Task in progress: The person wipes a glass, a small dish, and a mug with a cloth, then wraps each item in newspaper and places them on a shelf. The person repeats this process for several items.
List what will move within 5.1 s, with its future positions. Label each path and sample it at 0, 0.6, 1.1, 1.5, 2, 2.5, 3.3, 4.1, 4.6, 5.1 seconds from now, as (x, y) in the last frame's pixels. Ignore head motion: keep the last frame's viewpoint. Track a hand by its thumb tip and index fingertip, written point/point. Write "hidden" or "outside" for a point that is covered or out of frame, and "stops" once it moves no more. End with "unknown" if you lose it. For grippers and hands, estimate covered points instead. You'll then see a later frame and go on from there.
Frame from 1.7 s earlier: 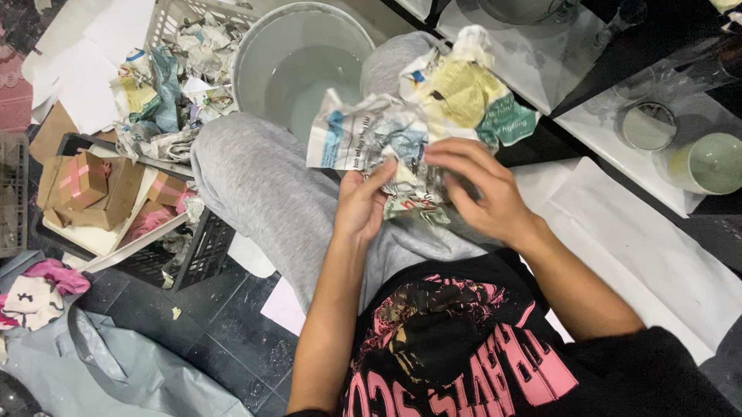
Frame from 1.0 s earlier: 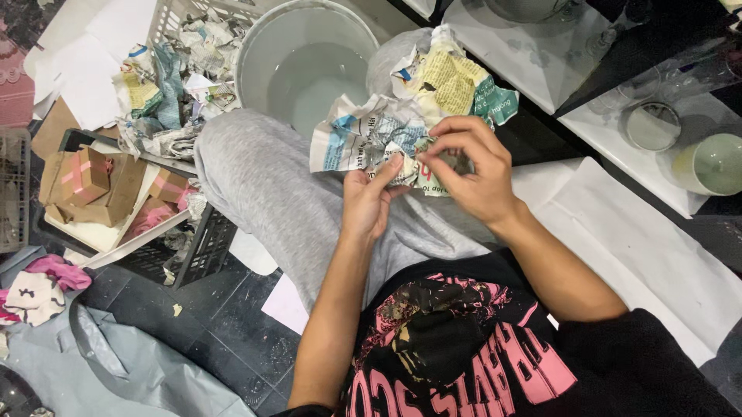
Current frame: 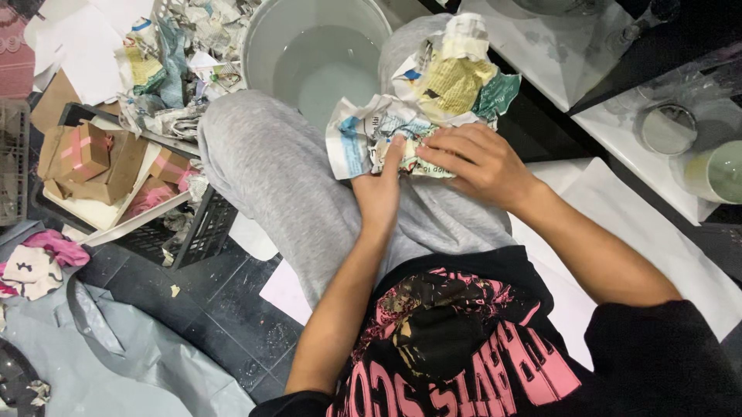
newspaper wrap with blue, yellow and teal print: (417, 118) (452, 106) (442, 108) (438, 102) (439, 107) (449, 116) (455, 121) (446, 126) (452, 135) (460, 134)
left hand: (399, 141)/(386, 127) (422, 180)/(424, 142) (423, 178)/(428, 154) (427, 169)/(425, 156) (446, 172)/(437, 156) (447, 170)/(439, 157) (464, 149)/(441, 131) (444, 158)/(425, 124) (449, 181)/(437, 159) (462, 185)/(439, 156)
right hand: (443, 171)/(421, 150) (453, 155)/(449, 130) (446, 153)/(440, 139) (444, 143)/(445, 133) (449, 132)/(443, 121) (486, 123)/(482, 112) (475, 157)/(463, 127) (435, 152)/(447, 122) (474, 129)/(488, 125) (468, 123)/(467, 115)

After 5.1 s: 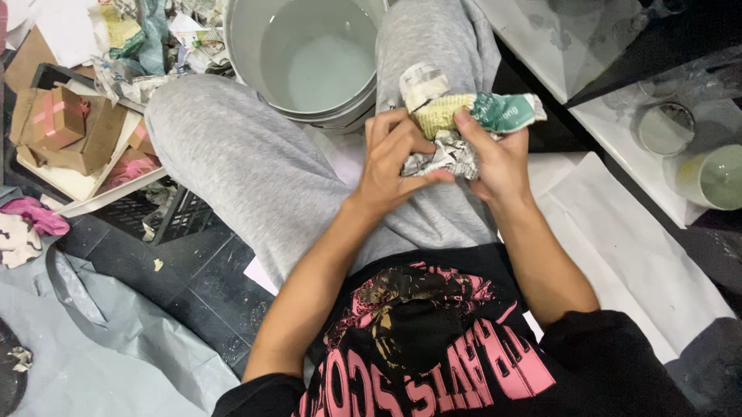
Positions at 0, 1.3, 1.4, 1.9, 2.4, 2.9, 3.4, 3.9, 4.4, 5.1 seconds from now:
newspaper wrap with blue, yellow and teal print: (452, 127) (395, 154) (395, 154) (442, 163) (475, 153) (493, 178) (549, 184) (563, 206) (558, 193) (543, 193)
left hand: (451, 181)/(429, 149) (392, 139)/(387, 120) (395, 139)/(392, 118) (445, 168)/(444, 115) (482, 123)/(472, 102) (528, 163)/(512, 160) (606, 205)/(590, 170) (611, 247)/(620, 204) (589, 179)/(577, 155) (576, 186)/(562, 156)
right hand: (461, 117)/(462, 108) (403, 187)/(402, 124) (414, 189)/(411, 124) (434, 203)/(441, 169) (464, 192)/(525, 137) (522, 209)/(510, 163) (578, 189)/(558, 153) (582, 202)/(585, 158) (581, 197)/(578, 166) (594, 204)/(588, 199)

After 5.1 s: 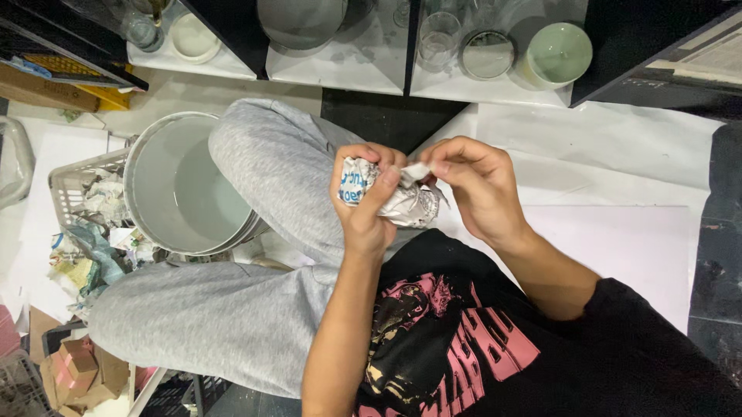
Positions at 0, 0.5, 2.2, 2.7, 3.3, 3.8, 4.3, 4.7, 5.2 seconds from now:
newspaper wrap with blue, yellow and teal print: (388, 191) (386, 190) (579, 49) hidden hidden hidden hidden hidden hidden
left hand: (396, 174)/(372, 160) (399, 177)/(374, 163) (562, 9)/(581, 2) (622, 145)/(626, 102) (448, 173)/(453, 144) (142, 220)/(160, 227) (82, 279)/(70, 289) (91, 298)/(76, 309) (93, 289)/(71, 301)
right hand: (439, 166)/(432, 166) (422, 181)/(425, 152) (540, 119)/(610, 62) unknown

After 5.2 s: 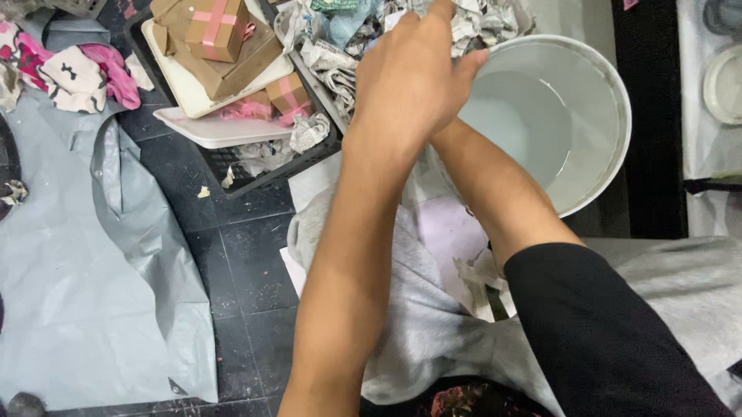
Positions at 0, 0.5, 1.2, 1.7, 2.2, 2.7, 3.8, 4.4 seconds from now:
green newspaper sheet with red lettering: hidden hidden (677, 124) outside outside (716, 343) outside outside
left hand: (478, 55)/(441, 5) (442, 37)/outside (641, 94)/(633, 102) outside outside (679, 302)/(700, 283) (708, 363)/outside (728, 367)/outside
right hand: (430, 53)/(393, 42) (395, 49)/(402, 28) (733, 152)/outside outside outside (736, 380)/outside outside outside

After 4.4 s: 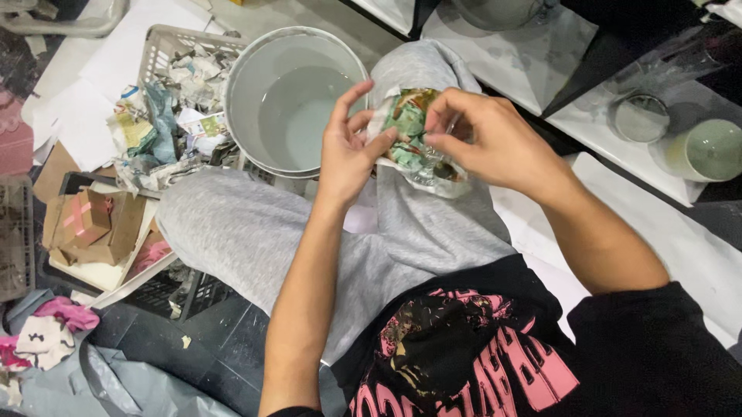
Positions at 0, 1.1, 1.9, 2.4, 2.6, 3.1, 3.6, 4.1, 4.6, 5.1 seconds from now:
green newspaper sheet with red lettering: (417, 139) (429, 169) (424, 165) (429, 193) (432, 194) (430, 192) (429, 188) (435, 177) (434, 178) (439, 182)
left hand: (395, 134)/(368, 80) (420, 154)/(418, 121) (415, 157)/(417, 126) (424, 165)/(426, 142) (427, 169)/(432, 144) (424, 173)/(418, 145) (415, 167)/(414, 142) (417, 156)/(417, 135) (414, 154)/(411, 137) (421, 176)/(411, 161)
right hand: (429, 138)/(435, 126) (431, 136)/(439, 98) (444, 202)/(456, 175) (483, 208)/(487, 215) (475, 146)/(477, 124) (442, 165)/(443, 142) (444, 164)/(450, 144) (442, 163)/(453, 145) (476, 156)/(459, 127) (477, 170)/(459, 152)

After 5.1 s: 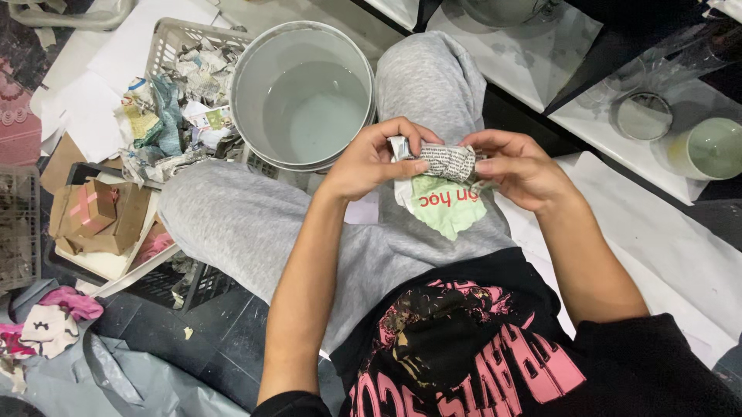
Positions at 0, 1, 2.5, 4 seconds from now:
green newspaper sheet with red lettering: (443, 176) (430, 162) (648, 186) hidden
left hand: (425, 169)/(415, 154) (423, 164)/(418, 147) (605, 179)/(614, 152) outside
right hand: (481, 164)/(463, 146) (466, 179)/(457, 159) (653, 210)/(687, 185) outside

